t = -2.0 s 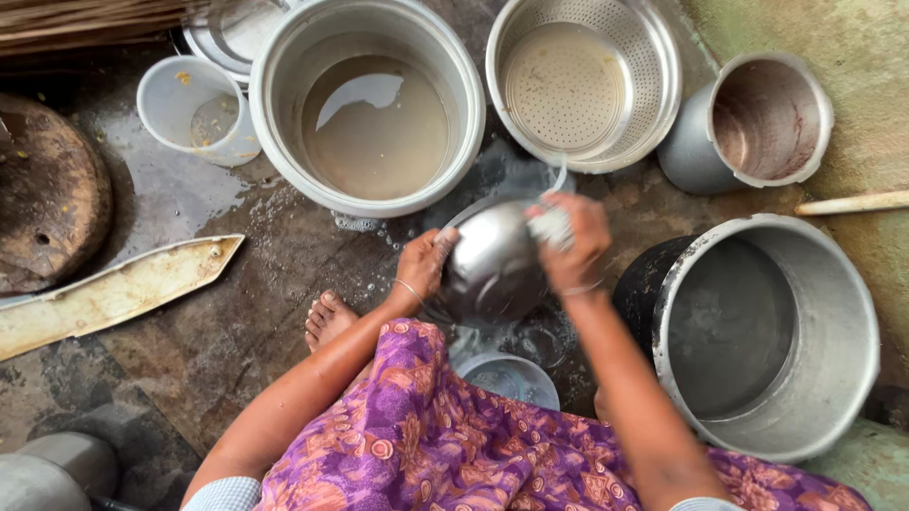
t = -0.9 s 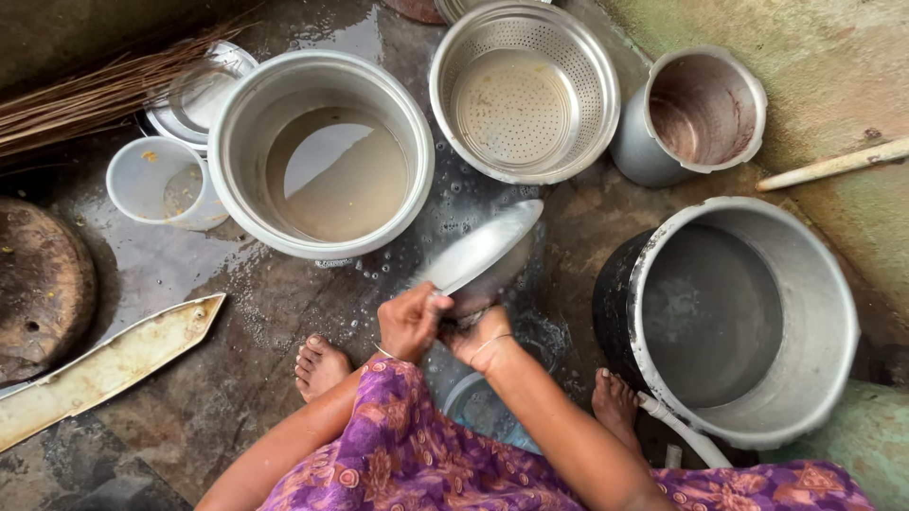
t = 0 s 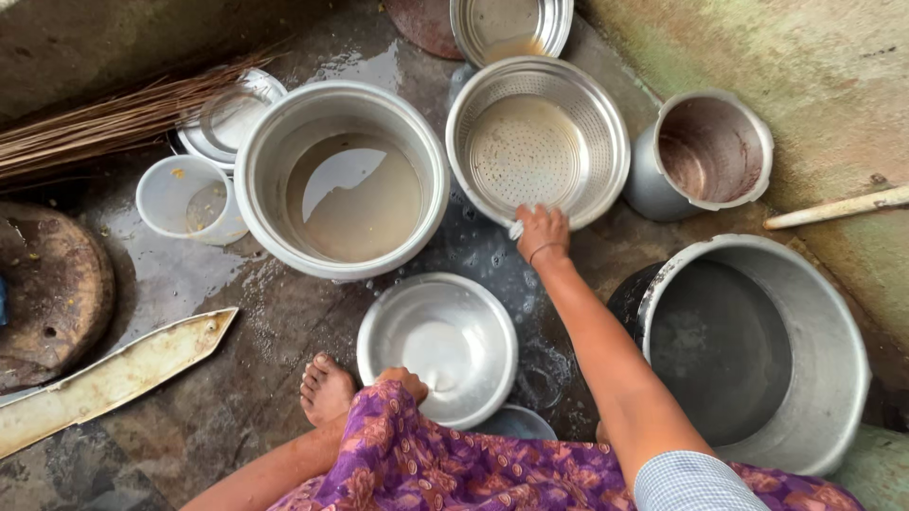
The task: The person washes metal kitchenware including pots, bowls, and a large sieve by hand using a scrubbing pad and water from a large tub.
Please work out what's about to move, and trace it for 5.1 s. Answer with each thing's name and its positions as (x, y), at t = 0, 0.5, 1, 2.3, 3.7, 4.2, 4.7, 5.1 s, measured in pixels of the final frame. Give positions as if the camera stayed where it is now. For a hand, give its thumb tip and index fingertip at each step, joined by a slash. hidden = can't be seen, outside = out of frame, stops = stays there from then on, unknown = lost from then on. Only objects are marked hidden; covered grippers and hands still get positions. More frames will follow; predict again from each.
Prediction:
small steel bowl: (438, 349) (386, 332) (376, 324) stops
large perforated steel sieve: (537, 146) (520, 248) (491, 258) (518, 285) (534, 284) (526, 276) (510, 261) (538, 255)
soapy scrubbing pad: (517, 229) (483, 305) (453, 353) (475, 321) (486, 320) (531, 247) (473, 338) (476, 337)
left hand: (438, 413)/(428, 385) (418, 424)/(418, 388) (450, 313)/(422, 286) (449, 330)/(440, 294) (452, 330)/(448, 278) (453, 325)/(447, 283) (451, 300)/(430, 258) (466, 307)/(467, 256)
right hand: (524, 233)/(516, 216) (493, 309)/(483, 277) (450, 347)/(446, 313) (467, 327)/(485, 295) (504, 338)/(481, 329) (529, 259)/(547, 238) (497, 339)/(503, 330) (476, 311)/(469, 308)

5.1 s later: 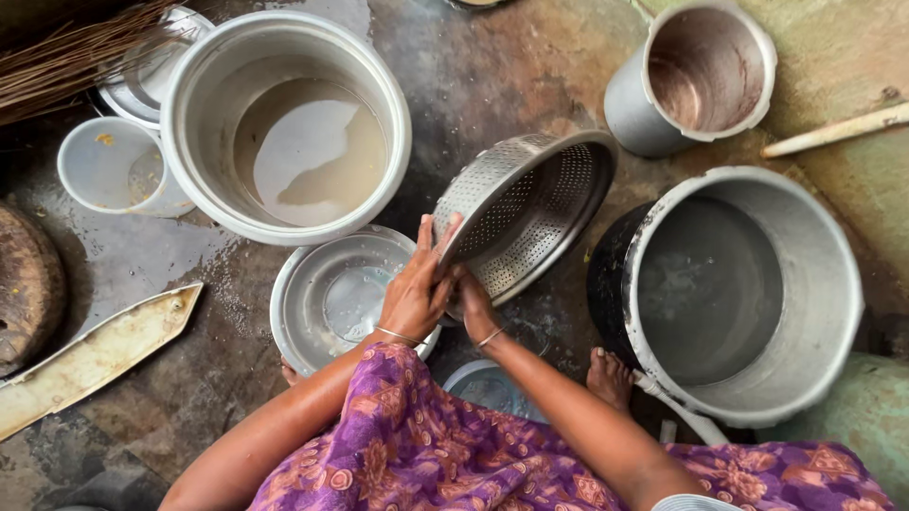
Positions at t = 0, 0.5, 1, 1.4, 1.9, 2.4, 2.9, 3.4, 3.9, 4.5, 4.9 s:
large perforated steel sieve: (523, 220) (507, 220) (495, 200) (500, 204) (493, 211) (506, 218) (498, 226) (517, 256) (526, 211) (535, 217) (553, 191)
soapy scrubbing pad: (461, 309) (464, 307) (468, 306) (479, 302) (471, 313) (464, 323) (456, 335) (615, 257) (474, 230) (461, 267) (492, 271)
left hand: (448, 279)/(447, 226) (433, 255)/(426, 202) (441, 261)/(419, 204) (441, 256)/(426, 191) (444, 264)/(427, 202) (452, 269)/(453, 204) (434, 260)/(434, 189) (484, 207)/(457, 191) (449, 196)/(457, 211) (437, 223)/(447, 238) (421, 234)/(420, 259)
right hand: (460, 282)/(451, 279) (491, 278)/(497, 251) (475, 314)/(470, 287) (473, 323)/(473, 285) (460, 321)/(461, 288) (452, 323)/(457, 291) (462, 339)/(460, 303) (567, 235)/(604, 243) (458, 274)/(459, 263) (443, 311)/(439, 283) (645, 157)/(627, 140)

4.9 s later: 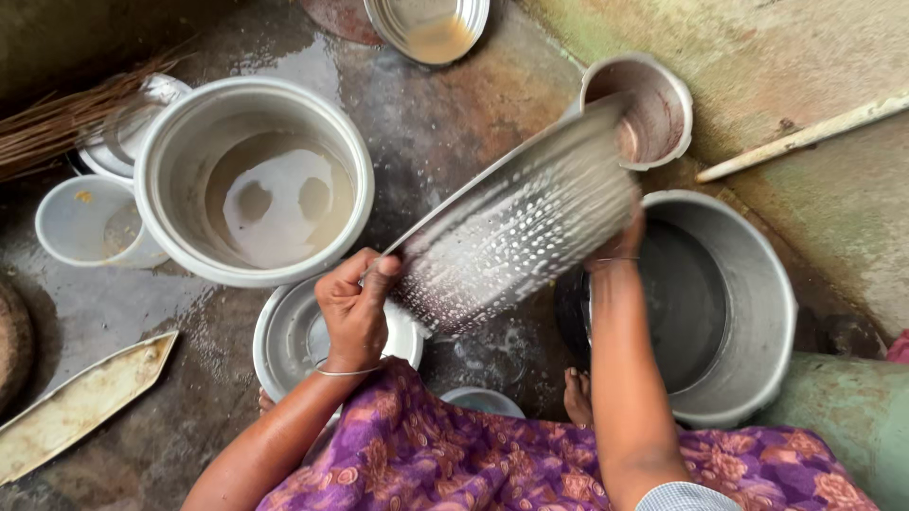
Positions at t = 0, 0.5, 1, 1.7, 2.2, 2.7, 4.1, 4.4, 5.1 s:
large perforated steel sieve: (511, 220) (498, 191) (516, 209) (498, 217) (458, 223) (475, 207) (445, 242) stops
soapy scrubbing pad: (465, 298) (496, 300) (498, 311) (499, 323) (541, 259) (508, 186) (449, 194) (468, 187) (497, 109)
shallow ridged steel dish: (428, 14) (428, 14) (428, 14) (428, 14) (428, 14) (428, 14) (430, 36) (423, 56) (400, 125)
left hand: (392, 265)/(393, 290) (463, 293)/(450, 285) (496, 305)/(467, 299) (448, 303)/(466, 293) (406, 305)/(425, 298) (367, 223)/(359, 221) (380, 26)/(351, 4) (428, 26)/(436, 29) (305, 128)/(283, 109)
right hand: (599, 185)/(583, 170) (521, 258)/(497, 250) (485, 279)/(482, 243) (510, 282)/(487, 291) (534, 261)/(555, 245) (489, 176)/(509, 183) (424, 217)/(431, 184) (437, 218)/(445, 190) (489, 88)/(495, 86)

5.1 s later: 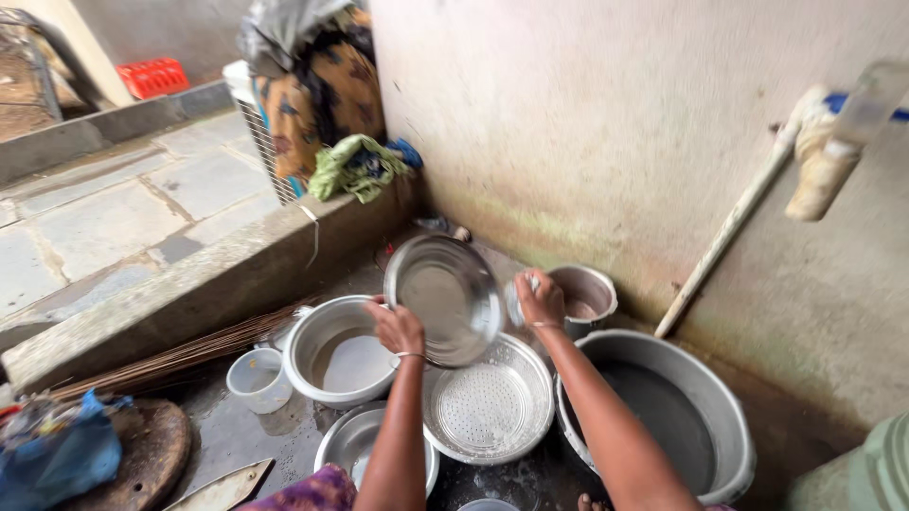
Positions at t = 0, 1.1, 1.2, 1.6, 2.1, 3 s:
soapy scrubbing pad: (520, 295) (543, 298) (548, 314) (550, 300) (533, 351) (522, 317)
shallow ridged steel dish: (443, 299) (514, 337) (505, 325) (524, 334) (493, 310) (530, 353)
left hand: (393, 305)/(384, 296) (469, 304)/(456, 314) (452, 308)/(445, 313) (460, 318)/(459, 316) (429, 305)/(426, 305) (486, 292)/(495, 327)
right hand: (511, 282)/(518, 282) (534, 318)/(535, 290) (522, 338)/(540, 308) (543, 323)/(544, 282) (526, 363)/(525, 360) (518, 302)/(535, 312)

